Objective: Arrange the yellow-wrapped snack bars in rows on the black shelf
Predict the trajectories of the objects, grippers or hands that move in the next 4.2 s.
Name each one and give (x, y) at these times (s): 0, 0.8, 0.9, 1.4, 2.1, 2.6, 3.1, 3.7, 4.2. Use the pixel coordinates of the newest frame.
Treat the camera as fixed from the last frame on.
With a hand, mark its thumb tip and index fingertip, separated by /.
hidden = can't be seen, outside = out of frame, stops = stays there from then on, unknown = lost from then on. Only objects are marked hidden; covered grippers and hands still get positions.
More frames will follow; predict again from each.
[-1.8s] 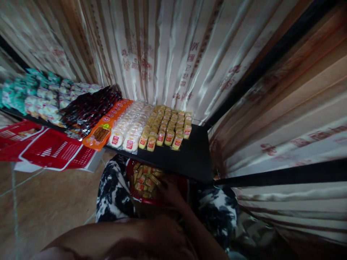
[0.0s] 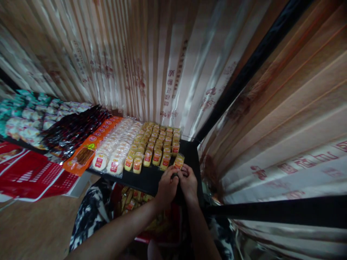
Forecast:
yellow-wrapped snack bar: (178, 163) (175, 155) stops
left hand: (175, 177)/(179, 171) (180, 167)/(181, 161) (180, 168)/(182, 162) (179, 164)/(178, 158) (179, 162)/(178, 156) (178, 161)/(178, 157) (177, 160)/(177, 156) (177, 161)/(177, 157) (179, 165)/(177, 159)
right hand: (179, 169)/(181, 165) (177, 161)/(178, 159) (177, 161)/(178, 159) (177, 158)/(178, 151) (186, 147)/(181, 144) (183, 140)/(177, 137) (184, 136)/(179, 133) (193, 142)/(186, 139) (187, 146)/(182, 143)

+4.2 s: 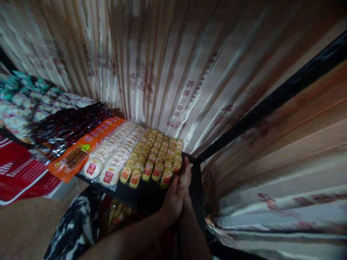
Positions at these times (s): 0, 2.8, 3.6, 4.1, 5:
yellow-wrapped snack bar: hidden (133, 229) (180, 185) (176, 177) (174, 177)
left hand: (183, 185)/(179, 177) (127, 242)/(131, 228) (171, 206)/(174, 192) (168, 199)/(173, 187) (160, 212)/(168, 208)
right hand: (192, 164)/(186, 158) (135, 244)/(135, 227) (182, 189)/(184, 184) (178, 180)/(178, 174) (181, 188)/(183, 181)

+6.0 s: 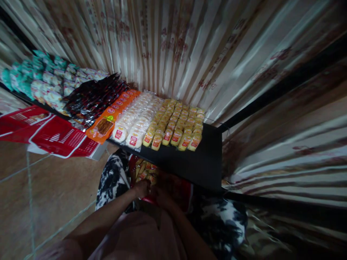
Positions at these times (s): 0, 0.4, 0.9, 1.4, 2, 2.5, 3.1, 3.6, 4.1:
yellow-wrapped snack bar: hidden hidden (160, 188) (169, 177) (175, 170) (173, 165) (169, 167) (171, 159) (173, 145)
left hand: (153, 190)/(152, 190) (144, 197)/(154, 192) (149, 194)/(157, 187) (158, 178)/(165, 174) (167, 180)/(172, 168) (167, 169)/(166, 162) (160, 165)/(163, 168) (170, 153)/(169, 150) (169, 157)/(174, 152)
right hand: (154, 196)/(149, 195) (157, 186)/(155, 183) (171, 187)/(168, 180) (185, 181)/(179, 177) (186, 170)/(184, 165) (186, 168)/(183, 160) (180, 168)/(180, 158) (174, 165)/(173, 158) (176, 153)/(176, 152)

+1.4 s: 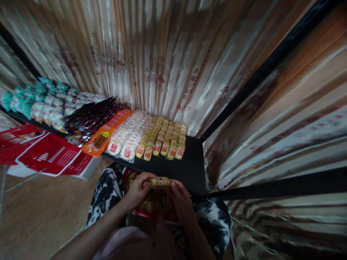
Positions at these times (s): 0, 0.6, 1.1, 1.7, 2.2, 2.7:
yellow-wrapped snack bar: (160, 182) (164, 176) (163, 171) (160, 174) (161, 166) (163, 155)
left hand: (150, 183)/(156, 179) (158, 185)/(162, 174) (158, 175)/(157, 169) (152, 172)/(154, 175) (159, 160)/(159, 158) (159, 165)/(164, 160)
right hand: (173, 183)/(169, 182) (174, 175)/(172, 171) (173, 172)/(171, 167) (168, 173)/(169, 166) (164, 171)/(163, 166) (165, 162)/(166, 161)

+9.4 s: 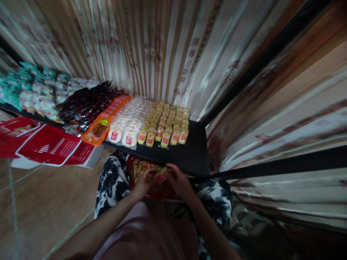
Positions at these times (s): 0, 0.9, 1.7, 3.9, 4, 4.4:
yellow-wrapped snack bar: (160, 176) (173, 149) (177, 143) stops
yellow-wrapped snack bar: hidden hidden hidden (154, 178) (156, 178) (163, 178)
left hand: (159, 180)/(155, 172) (161, 153)/(163, 147) (170, 155)/(176, 148) unknown
right hand: (167, 173)/(166, 166) (175, 149)/(177, 146) (179, 144)/(182, 142) (162, 175)/(161, 174) (164, 175)/(163, 174) (173, 173)/(169, 172)

